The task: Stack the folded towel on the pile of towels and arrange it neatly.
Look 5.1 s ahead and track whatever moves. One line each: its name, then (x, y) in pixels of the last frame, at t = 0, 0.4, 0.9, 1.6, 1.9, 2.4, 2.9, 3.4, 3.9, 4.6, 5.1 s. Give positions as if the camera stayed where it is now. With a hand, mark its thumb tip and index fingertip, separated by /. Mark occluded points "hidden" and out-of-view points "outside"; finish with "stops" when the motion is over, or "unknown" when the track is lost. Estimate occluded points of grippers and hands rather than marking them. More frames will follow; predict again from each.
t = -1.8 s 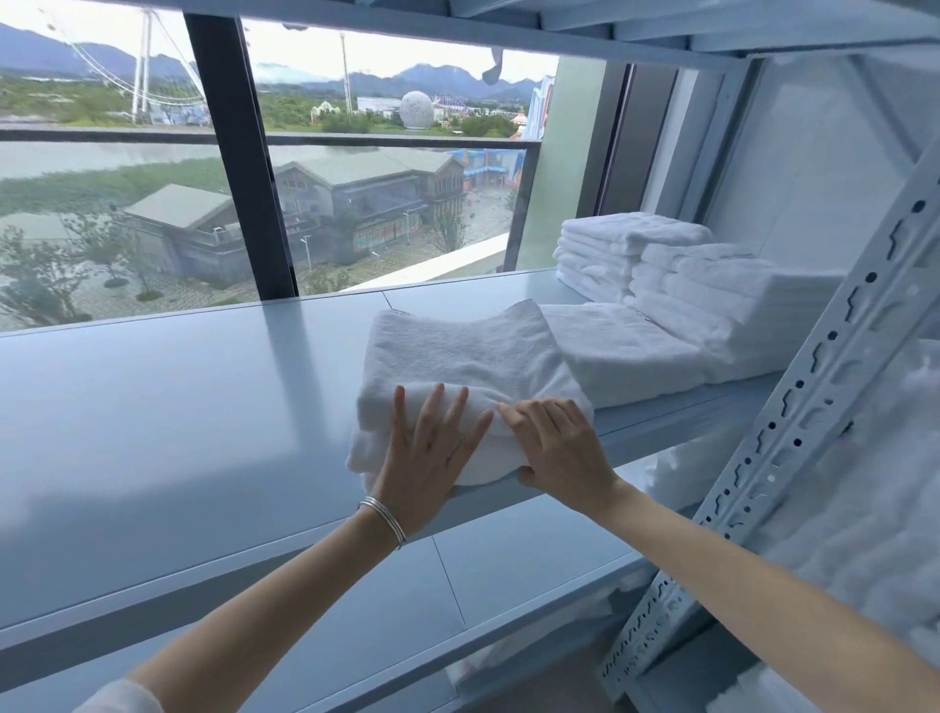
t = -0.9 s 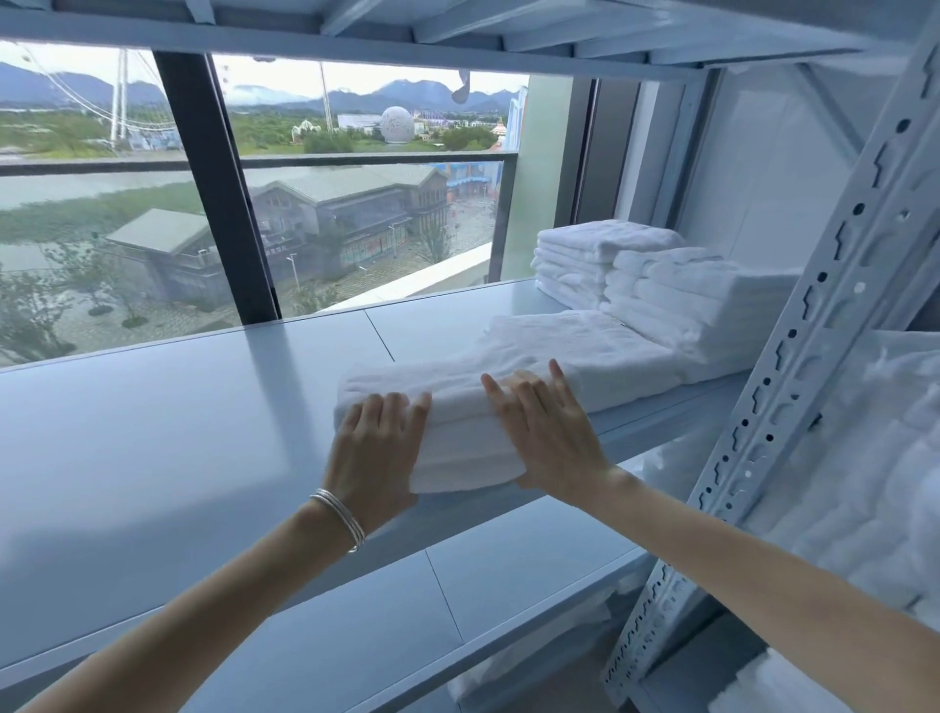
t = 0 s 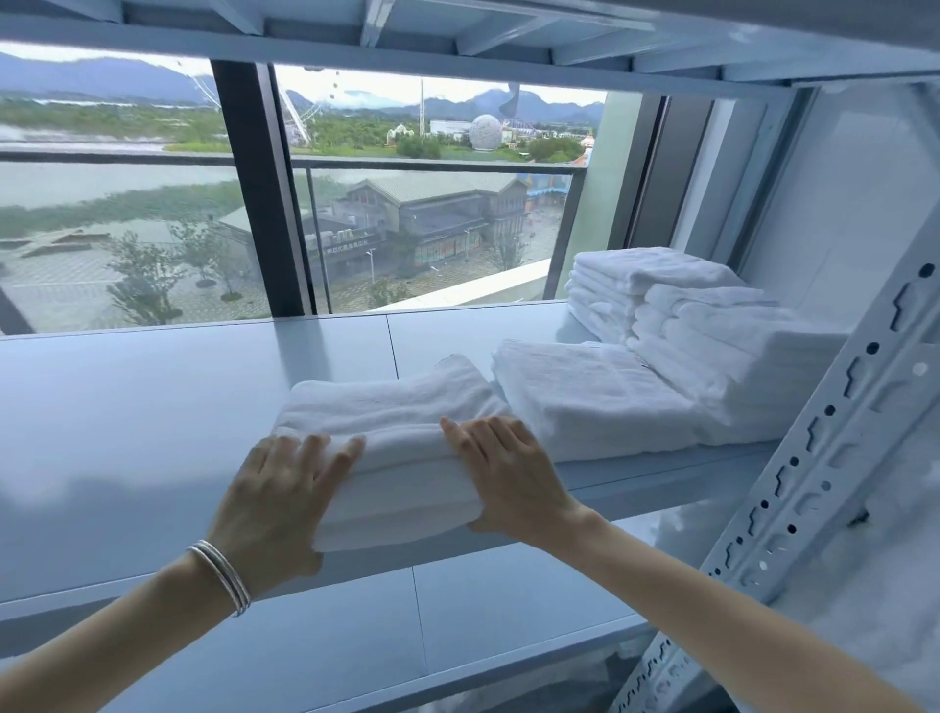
bundle of folded white towels: (394, 448) (415, 430) (420, 425) (604, 175) (590, 346) (575, 350) (584, 347) (557, 340) (559, 333) (544, 331) (542, 322)
short pile of folded white towels: (592, 397) (592, 397) (592, 397) (592, 397) (592, 397) (592, 397) (592, 397) (570, 435) (541, 437) stops
left hand: (297, 571)/(340, 440) (334, 520)/(344, 415) (343, 509)/(356, 419) (519, 169)/(544, 118) (524, 401)/(538, 349) (496, 396)/(514, 341) (522, 416)/(564, 335) (527, 418)/(546, 350) (552, 377)/(548, 290) (530, 363)/(526, 291) (486, 305)/(493, 274)
right hand: (474, 525)/(454, 416) (498, 494)/(481, 391) (495, 477)/(487, 401) (671, 201)/(688, 138) (631, 436)/(636, 368) (602, 451)/(615, 358) (671, 430)/(647, 355) (609, 421)/(608, 334) (608, 411)/(608, 316) (601, 378)/(608, 290) (617, 318)/(615, 282)

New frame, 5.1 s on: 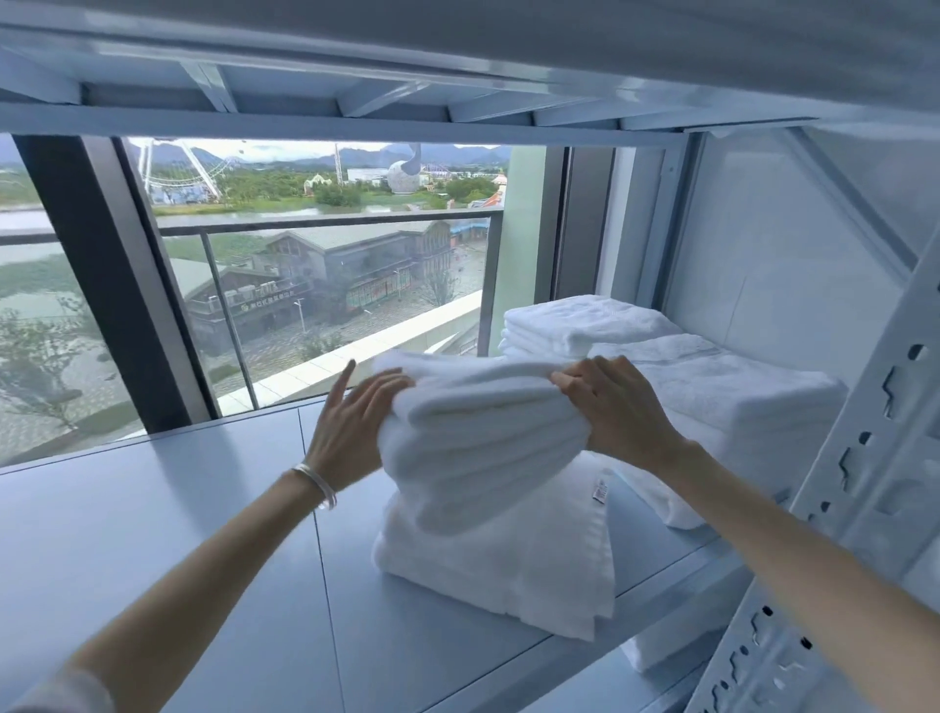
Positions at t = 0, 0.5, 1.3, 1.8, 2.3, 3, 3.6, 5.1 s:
bundle of folded white towels: (477, 429) (520, 456) (510, 461) (492, 464) (524, 437) (532, 432) (531, 437) (521, 441)
short pile of folded white towels: (502, 556) (502, 556) (484, 576) (489, 584) (519, 548) (506, 545) (506, 545) (487, 555)
left hand: (404, 416)/(408, 376) (402, 464)/(414, 435) (419, 523)/(405, 458) (434, 654)/(413, 524) (526, 606)/(508, 508) (450, 370)/(450, 387) (440, 375)/(441, 387) (432, 507)/(429, 447)
right hand: (565, 413)/(556, 371) (586, 568)/(568, 478) (591, 581)/(567, 502) (599, 527)/(586, 443) (501, 481)/(509, 443) (516, 487)/(525, 422) (599, 392)/(609, 415) (517, 567)/(536, 541)

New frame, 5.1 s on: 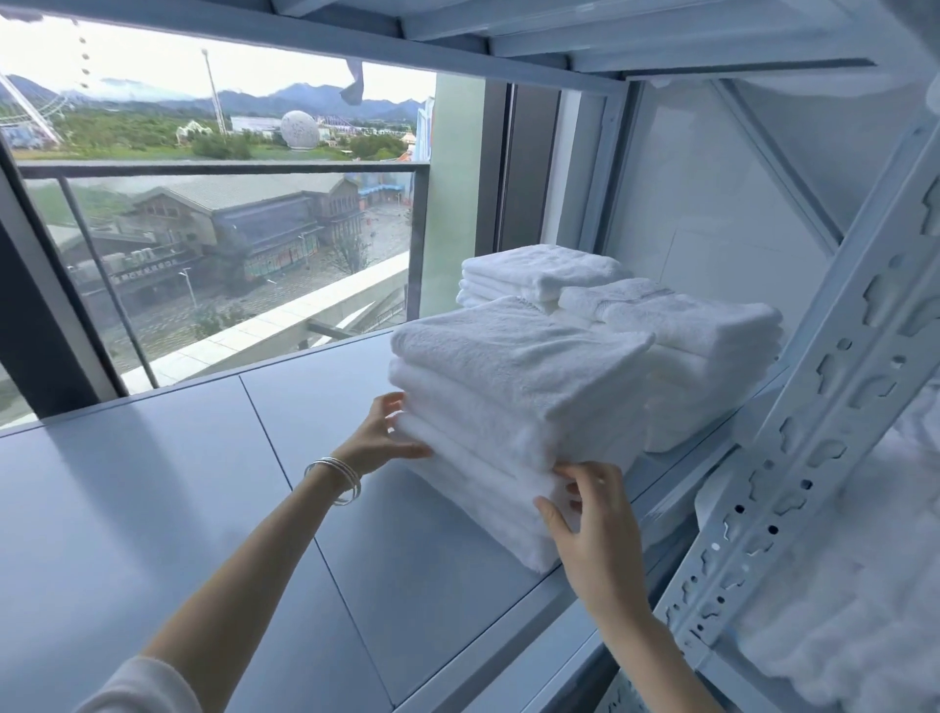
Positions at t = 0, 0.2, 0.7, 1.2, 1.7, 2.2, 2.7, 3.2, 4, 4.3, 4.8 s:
bundle of folded white towels: (521, 379) (521, 376) (517, 381) (474, 416) (471, 406) (506, 414) (500, 422) (501, 425) (504, 420) (518, 433) (523, 423)
short pile of folded white towels: (507, 492) (506, 489) (501, 496) (509, 543) (510, 541) (522, 544) (538, 547) stops
left hand: (437, 454)/(412, 399) (433, 448)/(417, 404) (435, 479)/(439, 458) (450, 553)/(452, 535) (454, 539)/(412, 521) (420, 530)/(391, 511) (457, 556)/(408, 533) (458, 576)/(406, 542) (441, 562)/(419, 531) (363, 482)/(381, 442) (417, 401)/(431, 418)
right hand: (534, 500)/(552, 473) (527, 494)/(548, 471) (521, 517)/(534, 474) (583, 507)/(564, 500) (507, 486)/(493, 473) (540, 532)/(534, 504) (620, 494)/(633, 468) (631, 511)/(638, 486) (625, 532)/(631, 519) (683, 400)/(656, 402) (638, 437)/(621, 434)

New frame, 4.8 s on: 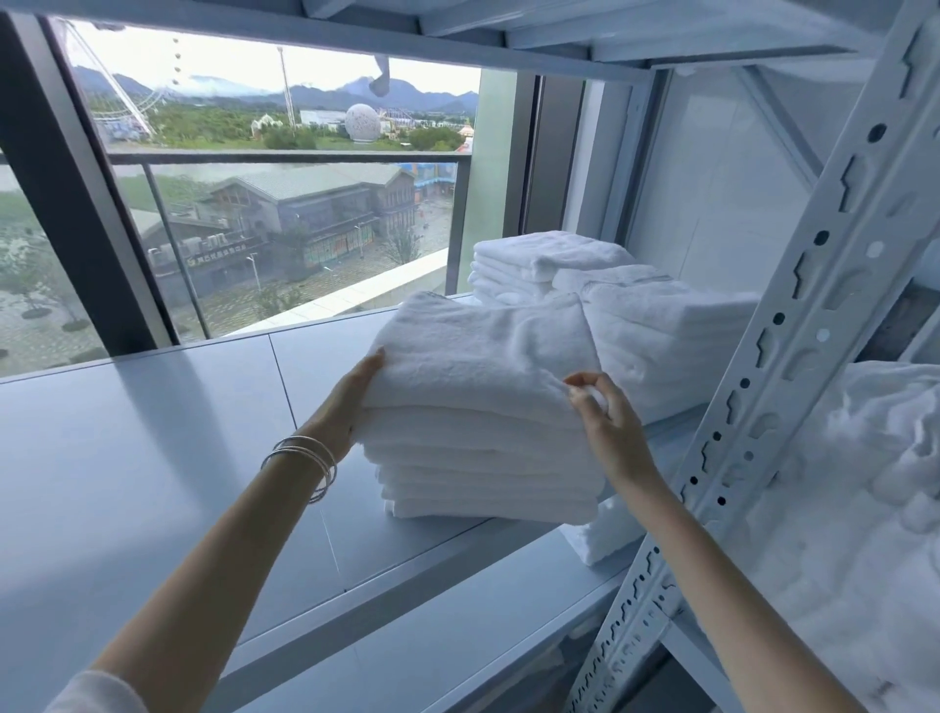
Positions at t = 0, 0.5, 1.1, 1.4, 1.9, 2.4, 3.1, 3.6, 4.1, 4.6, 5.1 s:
bundle of folded white towels: (477, 375) (486, 381) (487, 387) (481, 377) (459, 365) (449, 365) (523, 342) stops
short pile of folded white towels: (485, 485) (485, 485) (485, 485) (485, 485) (465, 470) (459, 469) (528, 439) (519, 443) stops
left hand: (389, 351)/(404, 369) (469, 361)/(462, 338) (495, 345)/(483, 324) (452, 313)/(425, 305) (379, 427)/(377, 336) (410, 391)/(367, 354) (499, 366)/(458, 334) (456, 298)/(441, 304) (448, 311)/(422, 311) (503, 431)/(463, 377) (502, 430)/(473, 393)
right hand: (569, 390)/(558, 388) (520, 371)/(515, 360) (520, 339)/(534, 316) (578, 359)/(577, 346) (476, 524)/(459, 484) (532, 403)/(496, 343) (637, 350)/(592, 336) (626, 340)/(584, 320) (636, 383)/(608, 341) (497, 395)/(481, 391) (500, 401)/(498, 391)

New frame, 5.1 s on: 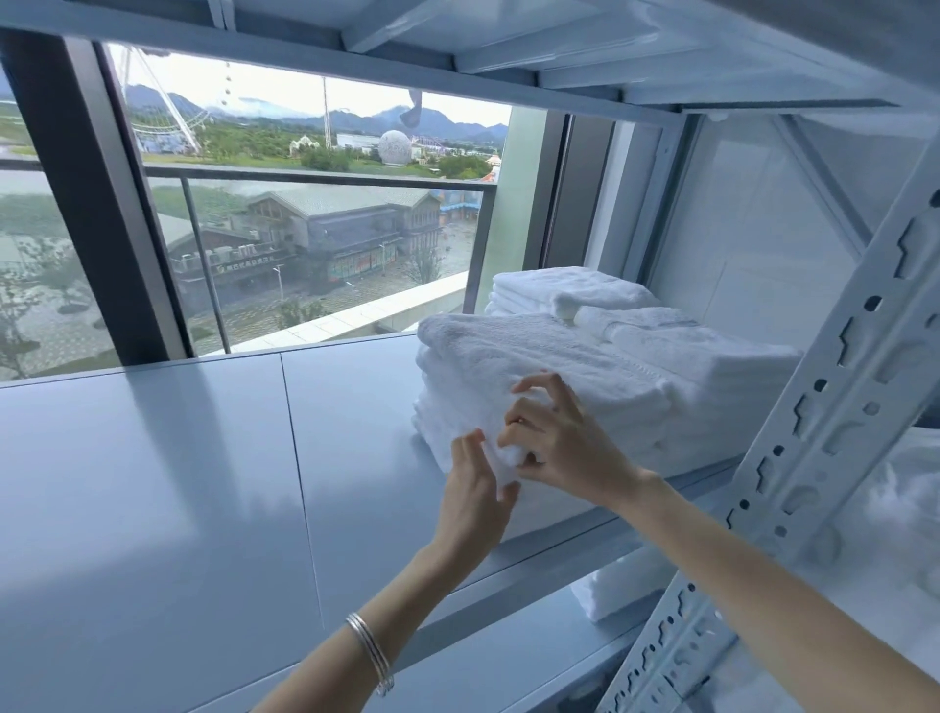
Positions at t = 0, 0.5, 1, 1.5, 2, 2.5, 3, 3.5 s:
left hand: (510, 478)/(482, 435) (420, 356)/(414, 317) (439, 331)/(430, 318) (444, 342)/(456, 323) (536, 396)/(523, 363) (536, 512)/(466, 428) (520, 490)/(470, 437) (507, 469)/(479, 442)
right hand: (509, 449)/(508, 438) (540, 421)/(507, 375) (544, 410)/(508, 383) (526, 411)/(499, 383) (596, 381)/(594, 371) (562, 421)/(573, 382) (627, 495)/(615, 473) (608, 493)/(612, 482)

